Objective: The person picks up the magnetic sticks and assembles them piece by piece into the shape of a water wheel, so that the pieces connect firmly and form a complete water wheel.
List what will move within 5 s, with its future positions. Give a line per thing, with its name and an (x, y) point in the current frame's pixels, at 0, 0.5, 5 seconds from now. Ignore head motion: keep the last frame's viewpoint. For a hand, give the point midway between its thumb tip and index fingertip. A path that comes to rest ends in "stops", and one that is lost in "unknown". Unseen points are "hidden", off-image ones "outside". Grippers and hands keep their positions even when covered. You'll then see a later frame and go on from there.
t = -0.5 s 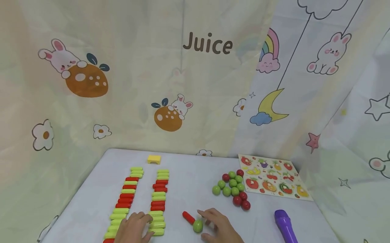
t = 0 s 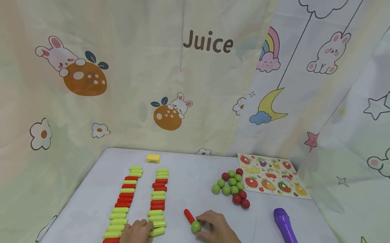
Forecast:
red magnetic stick: (189, 216) (190, 216) (203, 231)
green magnetic stick: (167, 230) (177, 229) hidden
green magnetic stick: (158, 224) hidden (188, 216)
green magnetic stick: (156, 218) hidden (180, 226)

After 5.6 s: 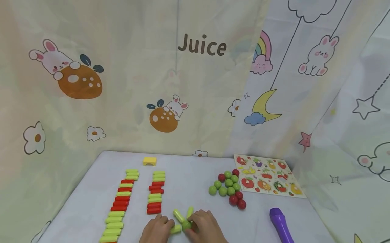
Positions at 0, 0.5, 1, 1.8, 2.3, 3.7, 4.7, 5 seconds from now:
green magnetic ball: (186, 226) (186, 227) (186, 228) (186, 210) (186, 210) hidden (187, 203) (187, 203)
red magnetic stick: (195, 235) (192, 238) (184, 239) (183, 223) (181, 221) hidden hidden hidden
green magnetic stick: hidden hidden hidden (194, 222) (192, 221) (184, 221) hidden hidden
green magnetic stick: (179, 216) (179, 217) (186, 213) (190, 199) (191, 199) (197, 203) stops
green magnetic stick: hidden (174, 228) (176, 220) (181, 202) (181, 202) (189, 195) (192, 195) (193, 196)
red magnetic stick: (154, 211) (155, 212) (155, 213) (171, 211) (177, 210) (178, 192) (183, 191) (184, 191)
red magnetic ball: (241, 205) (241, 205) (241, 205) (241, 205) (241, 205) (242, 205) (206, 206) (206, 208)
right hand: (186, 230) (187, 229) (185, 233) (188, 214) (186, 213) (241, 209) (214, 203) (232, 199)

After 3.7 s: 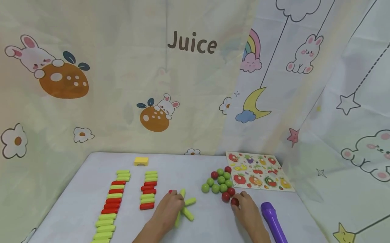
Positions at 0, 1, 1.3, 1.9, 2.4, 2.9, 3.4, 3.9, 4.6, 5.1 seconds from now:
red magnetic stick: hidden hidden hidden hidden hidden (175, 188) (180, 190) (180, 191) (188, 193) (188, 193)
green magnetic stick: (177, 220) hidden hidden hidden hidden hidden hidden hidden hidden (177, 193)
green magnetic stick: (190, 202) (189, 203) (188, 204) (185, 210) (185, 210) (183, 212) (180, 214) (180, 214) (178, 211) (176, 209)
green magnetic stick: (182, 194) (186, 194) (186, 194) (188, 200) (189, 201) (189, 204) (188, 208) (189, 209) (185, 213) (185, 212)
red magnetic stick: (171, 192) (176, 191) (178, 190) (184, 193) (184, 192) (186, 194) (189, 198) (190, 199) (192, 205) (191, 205)
red magnetic ball: (235, 202) (200, 204) (199, 206) (193, 219) (193, 220) (188, 224) (181, 228) (180, 228) hidden hidden
red magnetic ball: (225, 197) (227, 195) (227, 194) (206, 199) (199, 199) (200, 206) (199, 214) (199, 215) (190, 225) (190, 224)
green magnetic ball: (205, 188) (205, 188) (205, 188) (205, 188) (205, 188) (205, 188) (200, 194) (199, 196) (202, 209) (202, 209)
right hand: (233, 205) (208, 201) (224, 196) (206, 202) (202, 197) (204, 192) (200, 196) (205, 191) (216, 192) (215, 192)

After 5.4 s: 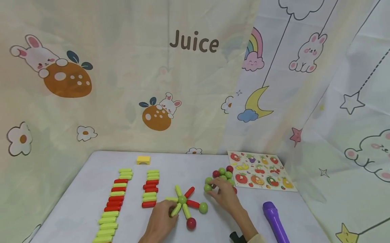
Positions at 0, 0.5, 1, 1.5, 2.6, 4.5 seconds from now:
red magnetic stick: (190, 192) (192, 196) (193, 196) (197, 202) (198, 210) (196, 211)
green magnetic stick: (179, 191) (182, 190) (184, 190) (189, 194) (195, 197) (196, 198)
green magnetic stick: (172, 200) (173, 196) (175, 196) (179, 197) (184, 194) (186, 193)
green magnetic stick: (176, 209) (174, 207) (175, 206) (178, 207) (177, 201) (176, 199)
red magnetic stick: (193, 204) (191, 208) (192, 208) (193, 214) (188, 216) hidden
red magnetic ball: (191, 223) (182, 226) (182, 226) (180, 229) hidden (165, 214)
green magnetic ball: (204, 207) (200, 216) (200, 217) (200, 225) (188, 231) hidden
green magnetic ball: (208, 188) (202, 191) (202, 192) (207, 200) (208, 214) (206, 218)
green magnetic ball: (208, 181) (208, 181) (208, 181) (210, 186) (203, 191) (204, 194)
left hand: (180, 212) (177, 209) (177, 209) (184, 212) (180, 218) (194, 215)
right hand: (208, 190) (204, 192) (211, 184) (210, 189) (203, 192) (217, 189)

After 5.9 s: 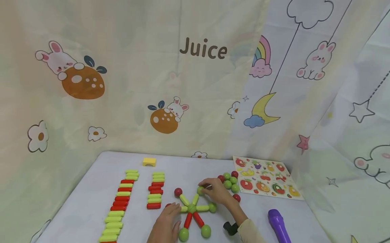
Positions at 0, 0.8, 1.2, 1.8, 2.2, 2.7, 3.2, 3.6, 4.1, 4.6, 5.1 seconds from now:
green magnetic stick: (185, 200) (185, 200) (185, 200) (184, 201) (183, 201) (186, 204) (187, 204) (187, 203) (187, 203) (192, 193) (192, 192)
green magnetic stick: (183, 209) (183, 209) (183, 209) (181, 211) (180, 212) (184, 215) (185, 217) (186, 217) (185, 217) (185, 203) (185, 203)
red magnetic stick: (188, 220) (188, 220) (188, 220) (188, 222) (189, 224) (194, 227) (196, 228) (196, 228) (195, 229) (189, 215) (188, 217)
red magnetic ball: (178, 192) (178, 192) (178, 192) (178, 194) (178, 195) (180, 198) (181, 198) (182, 197) (182, 197) (190, 186) (190, 186)
red magnetic ball: (169, 207) hidden hidden (170, 211) (170, 212) (174, 218) (174, 220) (175, 221) (175, 210) (175, 200) (175, 200)
green magnetic ball: (183, 234) (183, 234) (183, 234) (185, 236) (186, 237) (193, 240) (194, 241) (194, 241) (194, 240) (181, 225) (181, 226)
green magnetic ball: (206, 231) (206, 231) (206, 231) (206, 234) (207, 234) (213, 236) (215, 235) (215, 234) (214, 236) (203, 232) (203, 232)
green magnetic ball: (200, 190) (200, 192) (200, 191) (200, 190) (200, 190) (201, 192) (201, 193) (201, 192) (201, 193) (210, 192) (210, 193)
red magnetic stick: (154, 206) (154, 206) (154, 206) (155, 206) (156, 206) (174, 202) (176, 204) (178, 204) (179, 207) (183, 193) (183, 193)
green magnetic stick: (154, 200) (154, 200) (154, 200) (154, 200) (154, 200) (154, 200) (154, 200) (154, 200) (154, 200) (158, 201) (171, 209)
left hand: (185, 218) (179, 217) (179, 220) (166, 214) (153, 213) (172, 212) (175, 212) (177, 213) (179, 215) (157, 206) (171, 215)
right hand: (200, 190) (197, 201) (199, 196) (187, 210) (185, 215) (189, 218) (189, 218) (189, 218) (187, 219) (191, 207) (189, 218)

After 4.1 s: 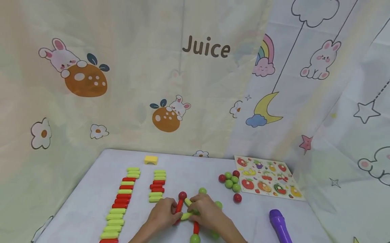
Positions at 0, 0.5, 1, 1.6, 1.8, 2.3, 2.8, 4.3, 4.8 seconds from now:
red magnetic stick: hidden (201, 219) (199, 222) (201, 217) (201, 218) (200, 218) (193, 210) (185, 211) (184, 210)
green magnetic stick: hidden hidden hidden (206, 196) (206, 196) hidden hidden (201, 203) (201, 203)
green magnetic stick: (188, 202) (193, 192) (193, 191) (194, 191) (194, 191) (194, 190) (199, 190) stops
green magnetic stick: (186, 216) (186, 202) (186, 201) (187, 201) (185, 201) (186, 200) (189, 192) stops
red magnetic stick: (196, 228) (190, 214) (189, 216) (190, 214) (190, 213) (188, 212) (185, 201) (181, 200) (180, 200)
red magnetic ball: (183, 196) (192, 185) (192, 185) (192, 185) (192, 185) (193, 184) (202, 182) (203, 186) (202, 186)
red magnetic ball: (176, 209) (176, 199) (176, 198) (177, 198) (177, 198) (177, 195) (183, 183) stops
green magnetic ball: (195, 239) (182, 224) (181, 225) (181, 222) (181, 222) (180, 221) hidden (170, 198) (170, 198)
green magnetic ball: (215, 235) (204, 231) (204, 231) (204, 231) (204, 231) (203, 230) (188, 222) (178, 222) (176, 220)
green magnetic ball: (218, 205) hidden hidden hidden hidden hidden (211, 219) (201, 225) (200, 225)
green magnetic ball: (202, 192) (211, 191) (211, 192) (212, 193) (212, 192) (212, 192) hidden hidden hidden
red magnetic stick: (180, 205) (184, 192) (184, 191) (185, 191) (185, 191) (185, 190) (193, 184) stops
green magnetic stick: (155, 200) (159, 199) (172, 207) (178, 210) (179, 209) (179, 206) (179, 193) (177, 189) (177, 189)
green magnetic stick: (156, 194) (156, 194) (156, 194) (156, 194) (156, 194) (156, 194) (156, 194) (174, 209) (173, 207)
left hand: (180, 213) (159, 205) (172, 213) (179, 212) (179, 210) (181, 210) (178, 201) (174, 215) (172, 213)
right hand: (188, 217) (192, 206) (190, 217) (190, 210) (189, 211) (191, 204) (200, 203) (195, 202) (195, 202)

